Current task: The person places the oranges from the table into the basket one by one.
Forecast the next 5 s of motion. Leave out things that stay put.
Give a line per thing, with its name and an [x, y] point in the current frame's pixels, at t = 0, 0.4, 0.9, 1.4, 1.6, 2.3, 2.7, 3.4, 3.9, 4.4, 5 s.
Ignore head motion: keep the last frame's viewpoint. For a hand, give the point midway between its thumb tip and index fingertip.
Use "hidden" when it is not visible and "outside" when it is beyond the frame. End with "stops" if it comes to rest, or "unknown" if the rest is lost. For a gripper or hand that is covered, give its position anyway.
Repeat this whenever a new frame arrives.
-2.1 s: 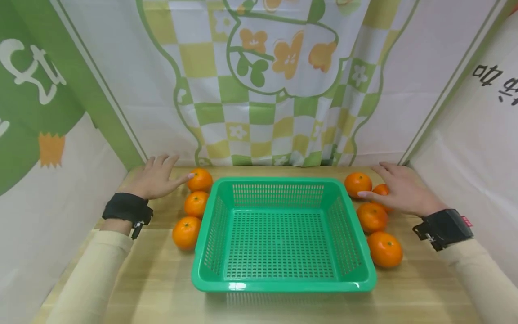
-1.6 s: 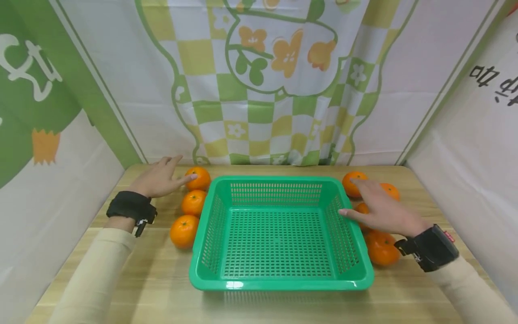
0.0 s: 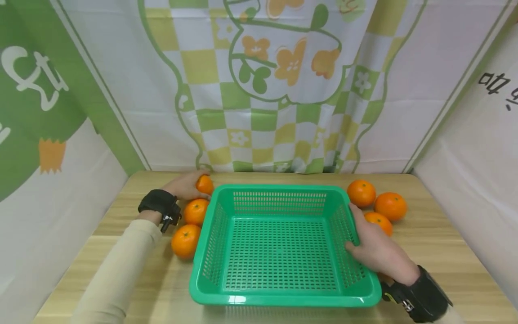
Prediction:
orange: [202, 185] [202, 185] [201, 184] [199, 177] [201, 176] [213, 171] [218, 174] [232, 191] [241, 202] [245, 213] [271, 223]
left hand: [207, 184] [206, 185] [204, 182] [203, 176] [205, 176] [217, 173] [222, 176] [237, 195] [243, 207] [246, 218] [271, 229]

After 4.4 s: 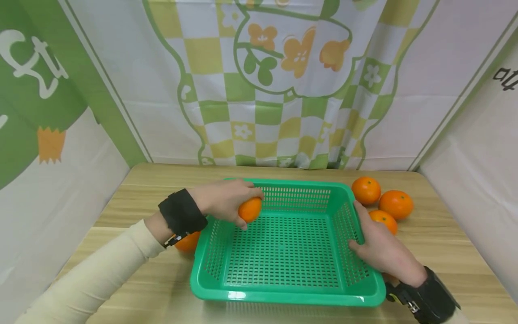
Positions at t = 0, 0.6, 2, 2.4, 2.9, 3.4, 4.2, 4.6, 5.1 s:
orange: [248, 208] [275, 219] [322, 264] [325, 266] [325, 267] [322, 261] stops
left hand: [249, 214] [274, 224] [317, 271] [321, 273] [324, 271] [319, 262] [280, 201] [255, 186] [220, 177]

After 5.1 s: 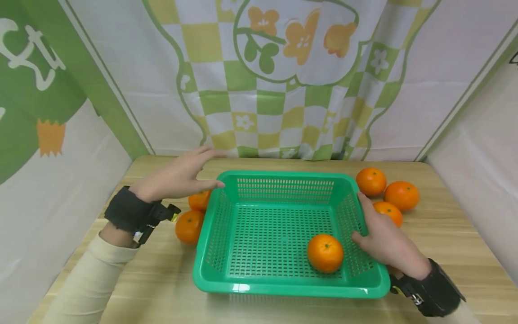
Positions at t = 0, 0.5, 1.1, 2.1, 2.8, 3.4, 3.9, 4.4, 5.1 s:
orange: [201, 199] [201, 199] [202, 196] [205, 197] [206, 197] [202, 192] [201, 182] [203, 170] [232, 172]
left hand: [221, 170] [200, 181] [208, 196] [211, 205] [213, 201] [206, 198] [204, 185] [207, 174] [236, 177]

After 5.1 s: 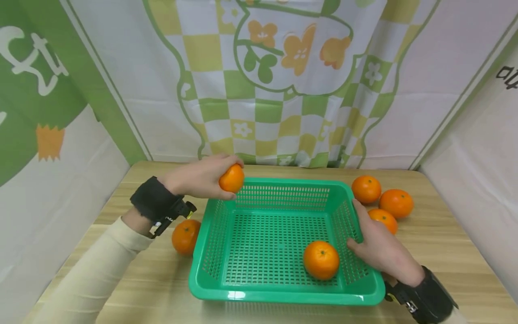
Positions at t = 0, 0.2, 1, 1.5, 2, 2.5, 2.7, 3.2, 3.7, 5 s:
orange: [231, 178] [239, 182] [267, 202] [284, 214] [295, 223] [311, 223] [314, 224] [323, 224] [322, 222] [318, 220]
left hand: [234, 183] [241, 186] [266, 206] [284, 218] [294, 225] [309, 222] [313, 222] [321, 222] [320, 224] [286, 175]

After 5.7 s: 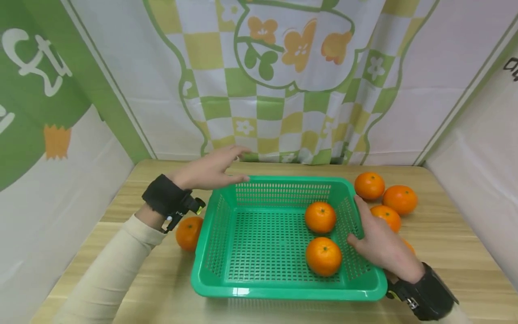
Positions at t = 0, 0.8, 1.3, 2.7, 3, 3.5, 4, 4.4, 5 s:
orange: [190, 233] [190, 233] [190, 233] [195, 232] [195, 231] [195, 232] [193, 229] [184, 213] [188, 196]
left hand: [244, 166] [217, 181] [200, 197] [203, 234] [202, 233] [201, 232] [199, 232] [188, 216] [193, 201]

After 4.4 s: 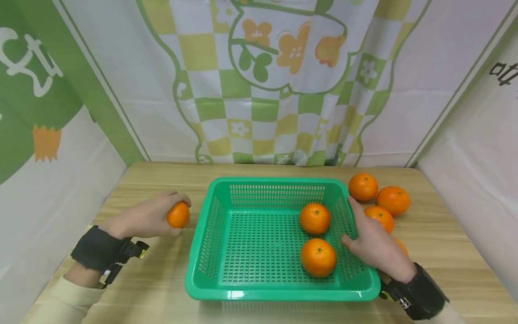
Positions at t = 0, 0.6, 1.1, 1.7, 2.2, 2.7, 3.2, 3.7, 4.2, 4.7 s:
orange: [177, 215] [181, 198] [205, 196] [233, 196] [255, 209] [270, 228] [281, 245] [282, 258] stops
left hand: [182, 218] [187, 203] [209, 201] [236, 202] [256, 218] [271, 235] [279, 252] [282, 264] [288, 263] [289, 256]

